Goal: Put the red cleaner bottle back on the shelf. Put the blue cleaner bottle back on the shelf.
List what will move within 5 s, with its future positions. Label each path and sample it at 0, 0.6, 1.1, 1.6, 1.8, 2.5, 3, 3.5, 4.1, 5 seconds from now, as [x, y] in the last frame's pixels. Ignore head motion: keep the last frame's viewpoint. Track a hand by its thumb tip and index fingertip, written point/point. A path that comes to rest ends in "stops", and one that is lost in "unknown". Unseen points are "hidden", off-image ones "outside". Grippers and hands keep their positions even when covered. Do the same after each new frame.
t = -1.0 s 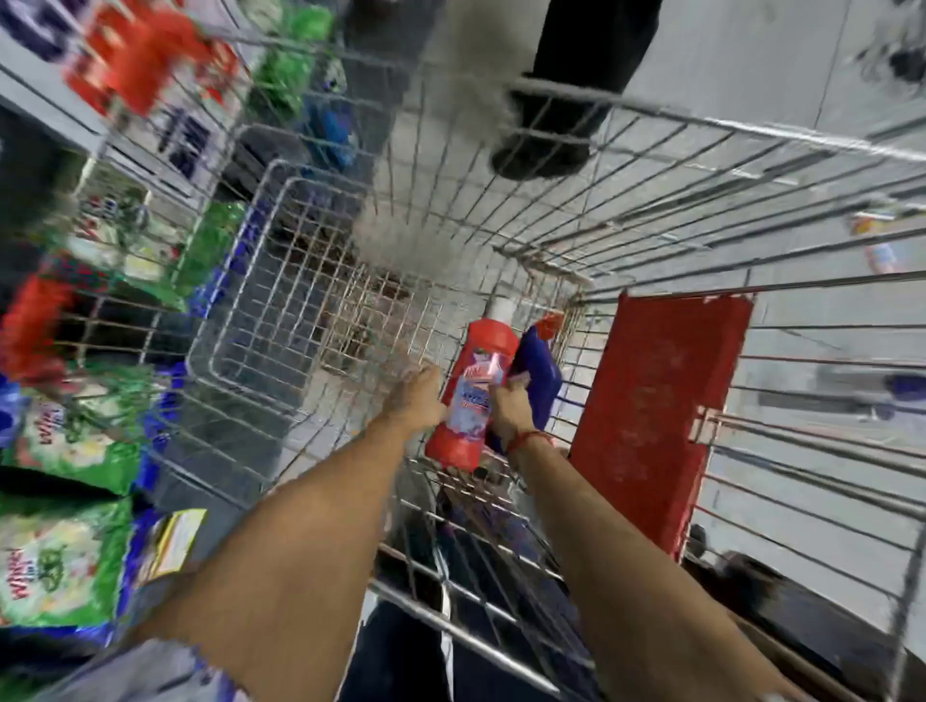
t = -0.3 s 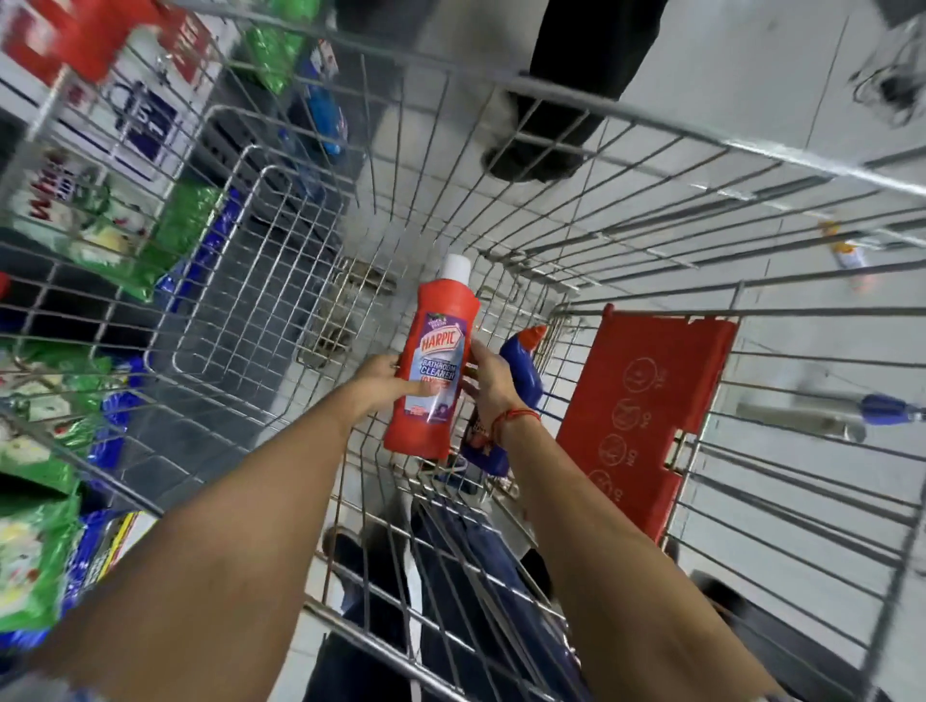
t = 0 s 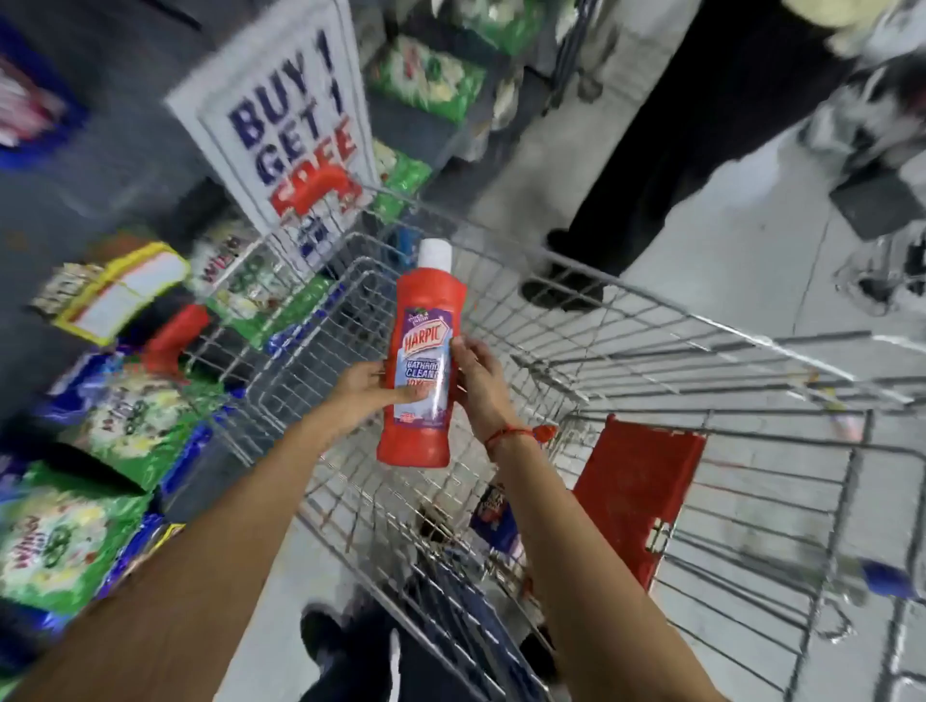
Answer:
red Harpic bottle with white cap: [422, 359] outside hidden hidden hidden hidden hidden hidden hidden hidden
blue Harpic bottle with orange cap: [502, 504] [502, 504] [502, 504] [502, 504] [502, 504] [502, 504] [509, 488] [517, 473] [477, 445] [394, 340]
left hand: [419, 397]/[412, 379] outside unknown
right hand: [450, 346]/[441, 347] outside unknown

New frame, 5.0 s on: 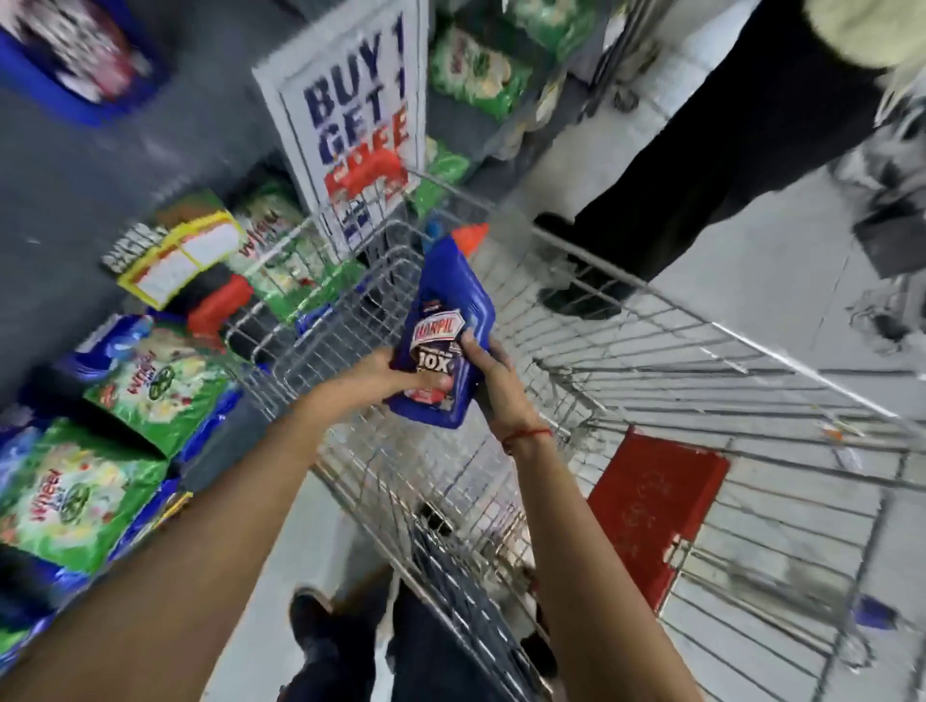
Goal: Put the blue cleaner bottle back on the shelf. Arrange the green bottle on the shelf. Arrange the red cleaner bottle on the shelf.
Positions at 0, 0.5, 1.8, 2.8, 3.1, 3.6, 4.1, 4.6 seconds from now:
blue Harpic bottle with orange cap: [443, 333] outside outside outside outside outside hidden hidden
blue Harpic bottle with orange cap: [75, 52] [75, 52] outside outside stops
left hand: [446, 387]/[438, 366] [60, 247]/outside outside outside outside outside unknown
right hand: [458, 343]/[449, 334] outside [42, 115]/[138, 5] outside outside outside outside outside

